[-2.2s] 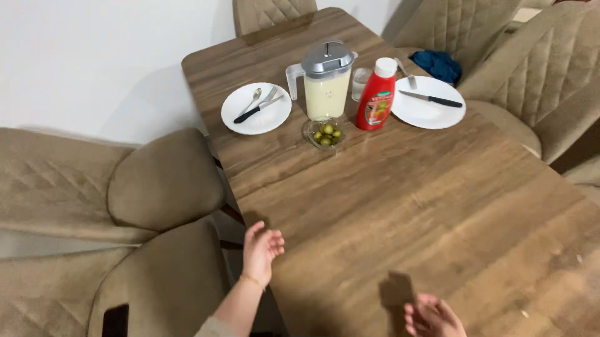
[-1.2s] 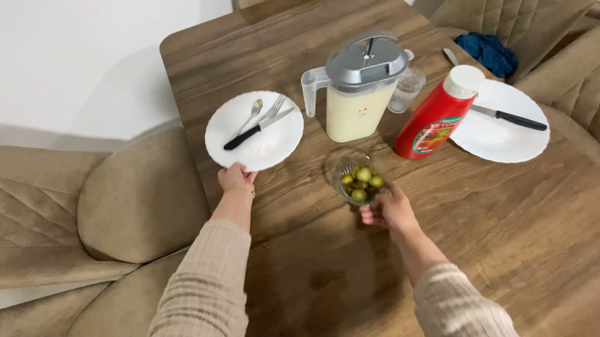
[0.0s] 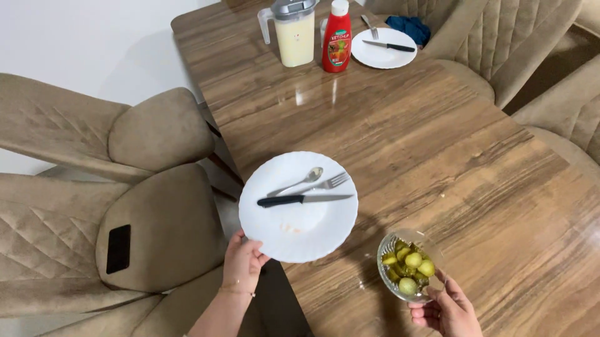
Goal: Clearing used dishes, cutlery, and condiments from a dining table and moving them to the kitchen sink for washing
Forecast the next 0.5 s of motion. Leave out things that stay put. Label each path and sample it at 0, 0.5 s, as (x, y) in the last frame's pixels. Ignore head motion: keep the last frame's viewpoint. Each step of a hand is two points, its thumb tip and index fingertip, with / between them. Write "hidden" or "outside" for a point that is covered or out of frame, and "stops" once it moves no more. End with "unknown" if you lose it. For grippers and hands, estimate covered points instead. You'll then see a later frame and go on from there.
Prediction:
white plate with knife, fork and spoon: (298, 206) (301, 235)
glass bowl of pickles: (409, 266) (419, 286)
left hand: (260, 245)/(251, 233) (256, 278)/(244, 261)
right hand: (428, 289)/(430, 267) (433, 304)/(432, 279)

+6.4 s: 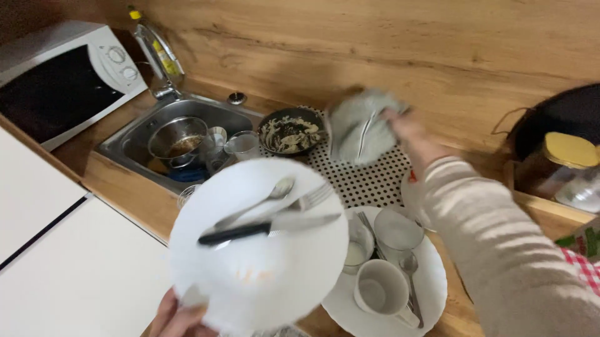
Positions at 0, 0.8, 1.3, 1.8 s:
white plate with knife, fork and spoon: (258, 243) (375, 159) stops
grey-green striped towel: (361, 126) (585, 103) (597, 114) outside
left hand: (205, 306)/(196, 283) (346, 187)/(341, 176) (348, 183)/(340, 179) (347, 152)/(342, 156)
right hand: (384, 112)/(389, 113) outside unknown

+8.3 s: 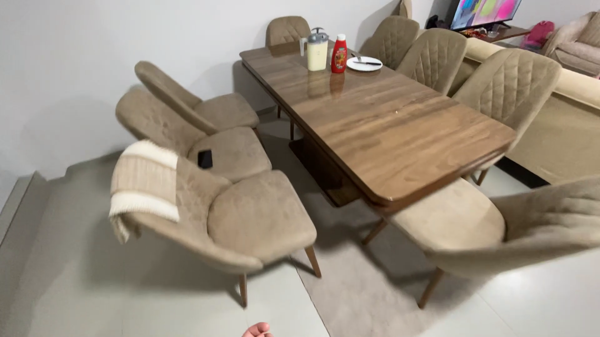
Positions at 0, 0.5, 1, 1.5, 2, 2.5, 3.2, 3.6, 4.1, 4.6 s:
plastic pitcher with grey lid: (317, 51) (317, 51) (317, 51) (317, 51) (317, 51) (318, 52) (312, 57) (315, 60) (327, 78) (338, 89)
red ketchup bottle: (339, 54) (339, 54) (339, 54) (339, 54) (339, 54) (341, 55) (346, 68) (359, 80) (382, 105) (387, 116)

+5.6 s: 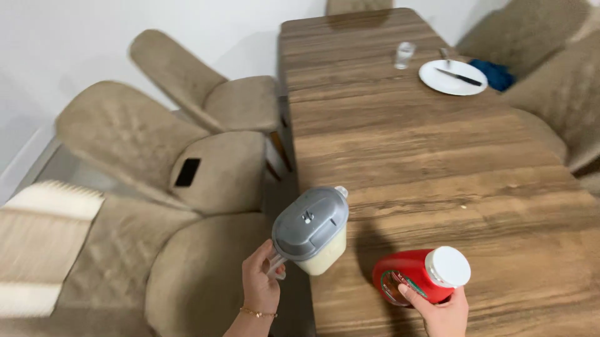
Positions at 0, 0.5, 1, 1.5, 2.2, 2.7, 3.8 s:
plastic pitcher with grey lid: (314, 231) outside outside hidden hidden hidden hidden
red ketchup bottle: (419, 276) outside outside outside hidden hidden hidden
left hand: (270, 243)/(270, 263) outside outside unknown

